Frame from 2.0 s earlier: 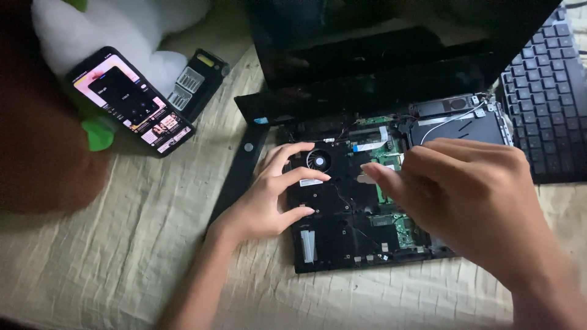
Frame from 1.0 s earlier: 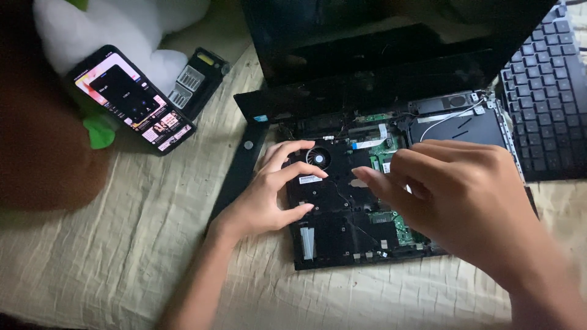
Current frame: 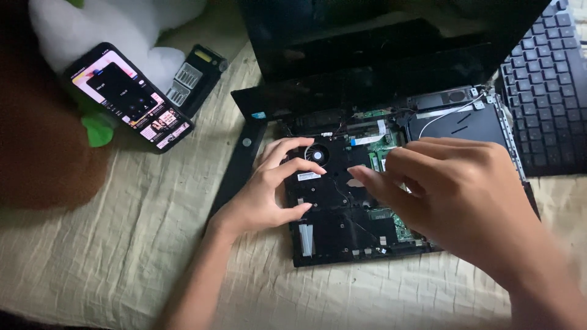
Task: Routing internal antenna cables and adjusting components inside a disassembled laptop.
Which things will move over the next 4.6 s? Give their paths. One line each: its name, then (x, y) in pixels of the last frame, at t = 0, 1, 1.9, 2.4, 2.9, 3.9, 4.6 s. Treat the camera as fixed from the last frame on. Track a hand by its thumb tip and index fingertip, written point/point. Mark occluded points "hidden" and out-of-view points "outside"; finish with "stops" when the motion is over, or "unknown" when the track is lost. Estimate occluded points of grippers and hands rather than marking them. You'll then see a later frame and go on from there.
left hand: (311, 206)/(321, 175) (312, 206)/(320, 178) (305, 207)/(302, 203) (306, 208)/(307, 207) (302, 210)/(302, 208) (288, 203)/(301, 209) (304, 201)/(303, 208)
right hand: (357, 178)/(408, 203) (352, 182)/(408, 206) (354, 176)/(397, 188) (361, 180)/(409, 196) (364, 179)/(409, 193) (356, 199)/(398, 205) (358, 199)/(386, 199)

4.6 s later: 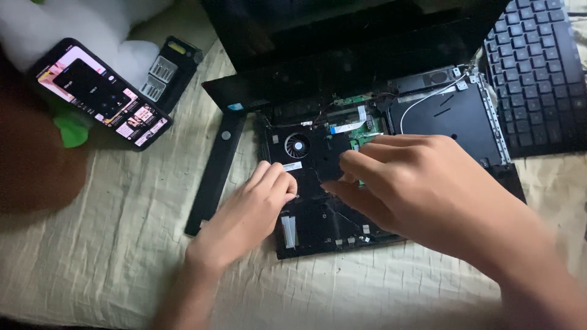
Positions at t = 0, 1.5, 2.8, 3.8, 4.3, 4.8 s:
thin black antenna cable: (327, 197) (327, 191) (328, 192) (310, 181) (306, 175) (302, 180)
left hand: (286, 193)/(286, 200) (295, 195)/(279, 183) (295, 177)/(284, 172) (292, 177)/(281, 170) (283, 185)/(289, 170) (301, 182)/(296, 187)
right hand: (331, 189)/(360, 187) (333, 192)/(349, 199) (325, 199)/(335, 193) (297, 183)/(296, 187) (293, 168)/(298, 174) (297, 174)/(297, 188)

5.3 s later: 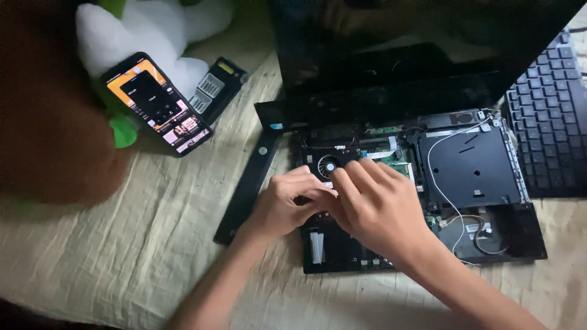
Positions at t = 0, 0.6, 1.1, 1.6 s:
left hand: (334, 197)/(334, 196) (333, 197)/(326, 204) (332, 204)/(325, 209) (331, 199)/(331, 197)
right hand: (312, 190)/(345, 192) (316, 192)/(343, 210) (331, 197)/(333, 202) (321, 208)/(332, 197)

